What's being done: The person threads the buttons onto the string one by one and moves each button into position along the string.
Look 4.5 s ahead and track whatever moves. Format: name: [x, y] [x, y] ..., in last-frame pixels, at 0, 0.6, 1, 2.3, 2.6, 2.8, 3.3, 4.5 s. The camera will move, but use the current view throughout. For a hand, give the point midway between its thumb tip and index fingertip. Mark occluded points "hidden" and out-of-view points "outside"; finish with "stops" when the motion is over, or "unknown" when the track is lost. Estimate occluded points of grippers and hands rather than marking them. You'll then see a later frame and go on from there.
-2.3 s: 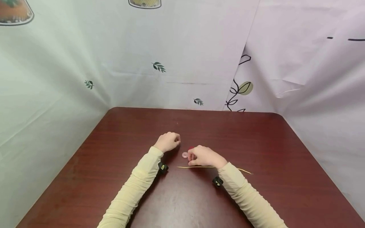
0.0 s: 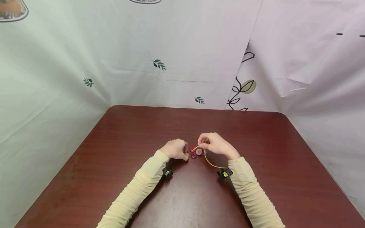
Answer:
yellow string: [213, 165] [214, 162] [214, 158] [215, 155] [215, 155] [214, 155] [213, 155] [210, 156]
pale pink button: [186, 155] [190, 144] [192, 142] [199, 136] [199, 136] [199, 135] stops
left hand: [183, 158] [188, 146] [190, 145] [196, 140] [196, 140] [196, 140] [196, 139] [198, 138]
right hand: [198, 147] [203, 142] [202, 139] [206, 134] [206, 135] [205, 136] [202, 137] [201, 138]

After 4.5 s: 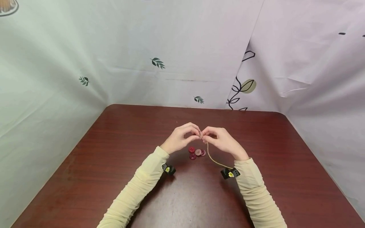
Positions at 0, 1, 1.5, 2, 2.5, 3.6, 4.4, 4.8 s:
yellow string: [210, 157] [209, 150] [211, 144] [213, 141] [211, 142] [204, 147] [201, 149] [201, 150]
pale pink button: [201, 136] [205, 136] [209, 138] [213, 140] [217, 142] [219, 150] [223, 156] [223, 158]
left hand: [198, 139] [187, 140] [181, 141] [177, 140] [172, 140] [168, 142] [164, 139] [164, 140]
right hand: [200, 139] [202, 137] [207, 140] [213, 142] [216, 144] [219, 153] [224, 158] [225, 160]

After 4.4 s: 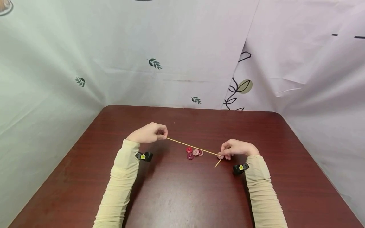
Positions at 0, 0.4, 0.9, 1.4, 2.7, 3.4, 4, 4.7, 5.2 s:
yellow string: [198, 149] [198, 150] [199, 153] [200, 150] [204, 153] [205, 153] stops
dark maroon button: [190, 156] [190, 156] [190, 156] [190, 156] [190, 156] [190, 156] [190, 157] [186, 149] [186, 143]
left hand: [162, 139] [162, 140] [166, 138] [171, 132] [188, 138] [188, 157] [188, 161] [183, 152] [185, 146]
right hand: [221, 157] [222, 160] [221, 153] [208, 141] [193, 139] [197, 139] [197, 141] stops

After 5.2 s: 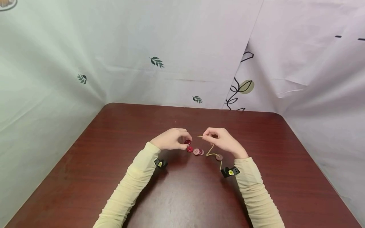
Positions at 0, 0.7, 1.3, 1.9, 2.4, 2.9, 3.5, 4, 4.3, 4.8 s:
dark maroon button: [188, 142] [192, 134] [194, 135] [195, 136] [195, 137] [197, 137] [197, 136] [199, 138] [199, 134] [202, 133]
left hand: [186, 145] [189, 137] [191, 138] [192, 140] [192, 140] [193, 141] [193, 139] stops

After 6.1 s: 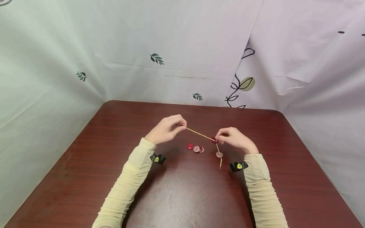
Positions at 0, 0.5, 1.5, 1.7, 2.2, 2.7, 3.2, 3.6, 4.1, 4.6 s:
yellow string: [211, 139] [209, 141] [206, 145] [205, 146] [204, 148] [203, 149] [205, 150] stops
dark maroon button: [214, 140] [218, 146] [219, 154] [216, 153] stops
left hand: [182, 129] [180, 128] [179, 128] [180, 129] [185, 131] [189, 133] [192, 135] [191, 149] [188, 151] [186, 154]
right hand: [215, 140] [218, 146] [221, 154] [220, 148] [206, 131] [193, 134] [195, 137] [197, 136] [198, 139] [198, 140]

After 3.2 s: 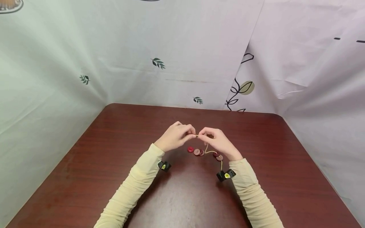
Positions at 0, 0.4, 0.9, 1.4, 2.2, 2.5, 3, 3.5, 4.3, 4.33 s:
bright red button: [190, 149] [190, 149] [190, 150] [189, 152] [189, 149] [186, 143] [191, 137] [195, 137] stops
left hand: [193, 137] [192, 151] [189, 154] [187, 156] [186, 152] [186, 146] [189, 139] [193, 140] stops

